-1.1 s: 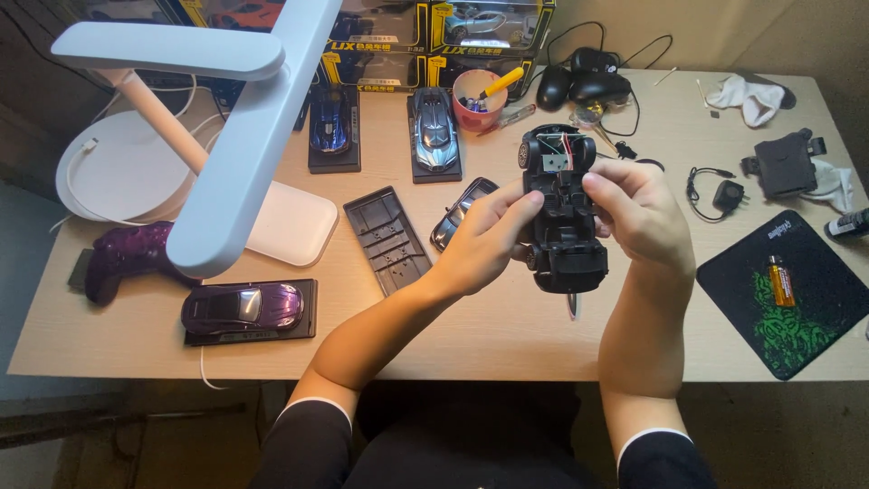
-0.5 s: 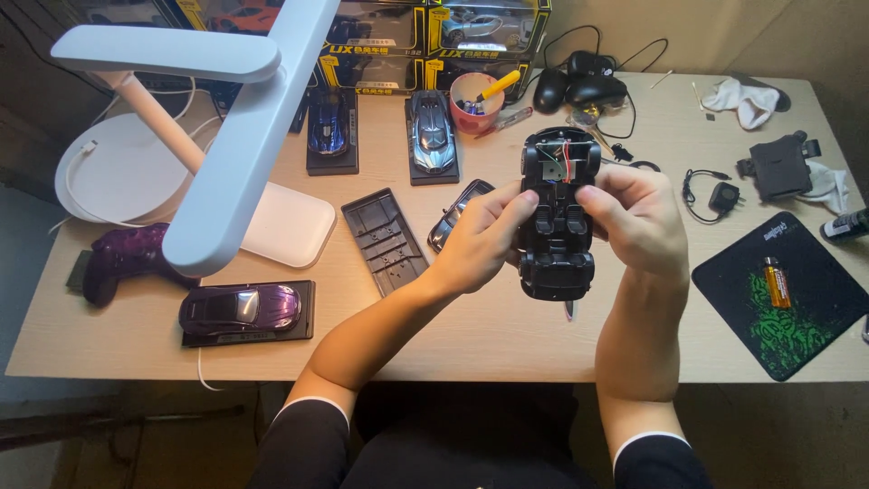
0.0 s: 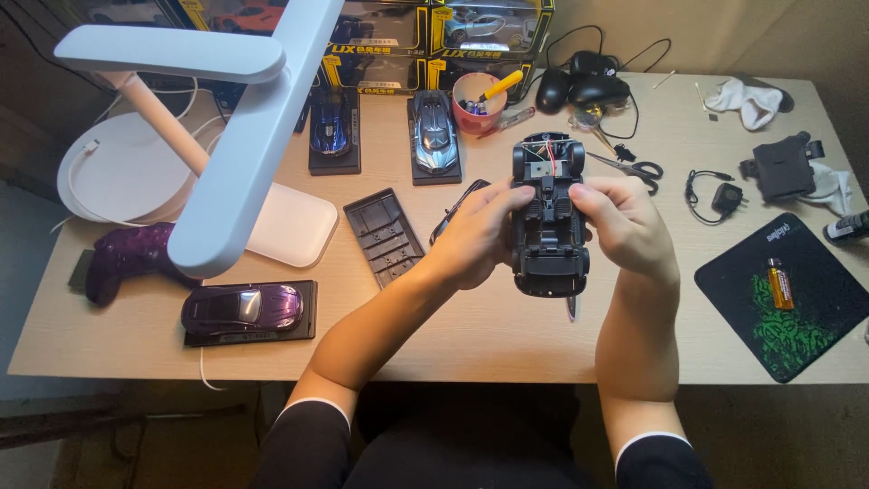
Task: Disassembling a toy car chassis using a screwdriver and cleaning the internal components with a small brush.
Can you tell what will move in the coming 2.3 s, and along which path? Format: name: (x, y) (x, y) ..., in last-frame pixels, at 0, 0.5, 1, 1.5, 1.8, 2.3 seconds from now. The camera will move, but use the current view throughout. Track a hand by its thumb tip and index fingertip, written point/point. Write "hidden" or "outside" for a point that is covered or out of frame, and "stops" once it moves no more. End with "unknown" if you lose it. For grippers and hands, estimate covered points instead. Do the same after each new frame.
black toy car chassis: (549, 215) (549, 209) (549, 203) (550, 201) (546, 204) (520, 211)
left hand: (533, 188)/(549, 192) (531, 184)/(546, 189) (529, 214)/(545, 186) (531, 212)/(548, 183) (524, 185)/(544, 186) (498, 188)/(516, 202)
right hand: (576, 186)/(577, 224) (573, 179)/(567, 207) (579, 201)/(547, 192) (578, 199)/(550, 192) (570, 186)/(554, 195) (533, 184)/(525, 210)

